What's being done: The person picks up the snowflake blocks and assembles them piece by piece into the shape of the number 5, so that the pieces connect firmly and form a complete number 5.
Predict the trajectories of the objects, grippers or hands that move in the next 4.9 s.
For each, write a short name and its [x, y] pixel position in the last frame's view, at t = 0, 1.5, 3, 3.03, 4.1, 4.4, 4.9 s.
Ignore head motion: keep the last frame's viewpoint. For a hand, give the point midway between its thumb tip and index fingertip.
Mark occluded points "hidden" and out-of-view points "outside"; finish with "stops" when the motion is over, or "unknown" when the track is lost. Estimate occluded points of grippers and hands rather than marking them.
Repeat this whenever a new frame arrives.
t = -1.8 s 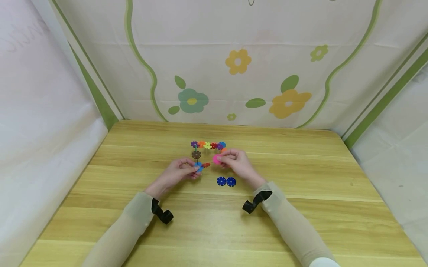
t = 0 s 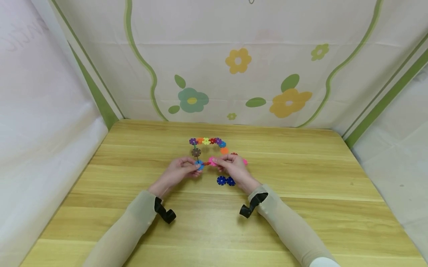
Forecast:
multicolored snowflake block chain: [196, 152] [201, 172] [195, 177] stops
pink snowflake block: [245, 162] hidden [243, 162] [242, 162] [237, 158] [234, 157] [226, 158]
left hand: [198, 167] [198, 174] [208, 161] [209, 162] [212, 166] stops
right hand: [214, 161] [216, 157] [244, 161] [244, 162] [238, 159] [234, 159] [226, 160]

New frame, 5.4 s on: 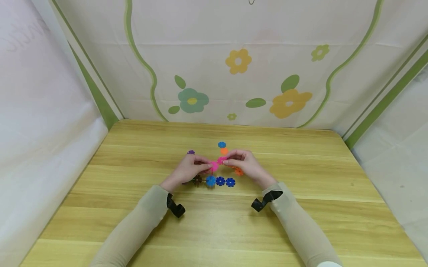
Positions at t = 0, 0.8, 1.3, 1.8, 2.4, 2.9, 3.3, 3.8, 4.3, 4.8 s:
dark blue snowflake block: [231, 182] [231, 182] [231, 182] [231, 182] [231, 182] [231, 182] [230, 181] [231, 181] [233, 168] [231, 159]
right hand: [224, 161] [222, 165] [221, 166] [219, 166] [232, 165] [232, 180] [229, 183] [231, 183] [233, 169] [232, 158]

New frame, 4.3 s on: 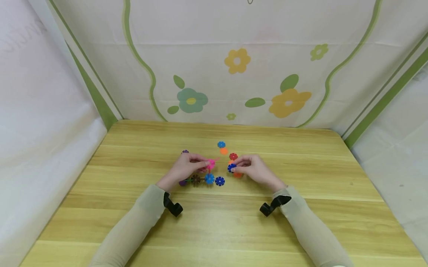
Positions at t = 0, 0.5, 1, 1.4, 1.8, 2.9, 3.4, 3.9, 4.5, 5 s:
dark blue snowflake block: [232, 168] [230, 159] [225, 158] [223, 159] [224, 157] stops
right hand: [232, 169] [231, 158] [225, 156] [223, 158] [224, 156] [228, 156] stops

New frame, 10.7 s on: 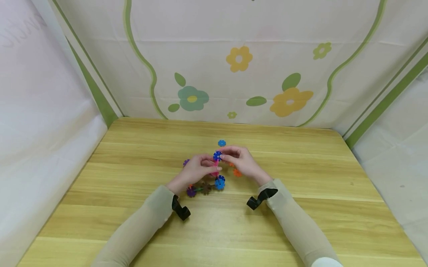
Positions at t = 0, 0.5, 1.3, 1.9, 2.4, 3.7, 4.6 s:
pink snowflake block: [217, 163] [212, 165] [208, 163] [208, 163] [210, 164] stops
dark blue snowflake block: [218, 156] [214, 158] [209, 156] [210, 156] stops
dark blue snowflake block: [221, 179] [221, 179] [221, 178] [225, 162] [222, 157] [220, 156] [218, 153]
left hand: [218, 165] [211, 160] [206, 159] [207, 159] stops
right hand: [219, 154] [219, 155] [218, 182] [225, 164] [223, 159] [220, 157] [224, 153]

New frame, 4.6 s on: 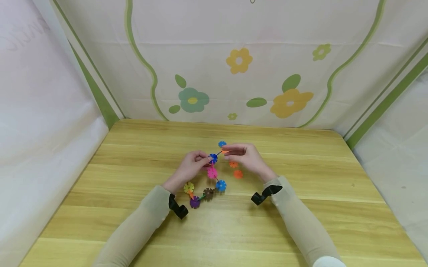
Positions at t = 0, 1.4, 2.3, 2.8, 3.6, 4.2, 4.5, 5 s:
multicolored snowflake block chain: [208, 194] [212, 191] [211, 195] [210, 196] [207, 204] [207, 204] [207, 203] [215, 197]
pink snowflake block: [212, 173] [214, 171] [215, 174] [215, 175] [213, 182] [212, 184] [213, 182] [215, 176]
pink snowflake block: [213, 166] [214, 164] [216, 167] [216, 168] [213, 176] [213, 176] [214, 175] [214, 169]
dark blue snowflake block: [213, 159] [213, 156] [216, 159] [216, 161] [214, 169] [214, 170] [214, 168] [213, 163]
dark blue snowflake block: [219, 154] [218, 150] [221, 154] [222, 155] [219, 161] [219, 162] hidden hidden
orange snowflake block: [238, 174] [235, 157] [228, 149] [227, 152] [224, 156] [223, 158] [223, 155] [217, 149]
left hand: [210, 160] [210, 158] [212, 161] [213, 160] [221, 162] [221, 163] [221, 161] [216, 153]
right hand: [224, 154] [237, 156] [229, 148] [229, 150] [225, 155] [224, 157] [229, 151] [235, 161]

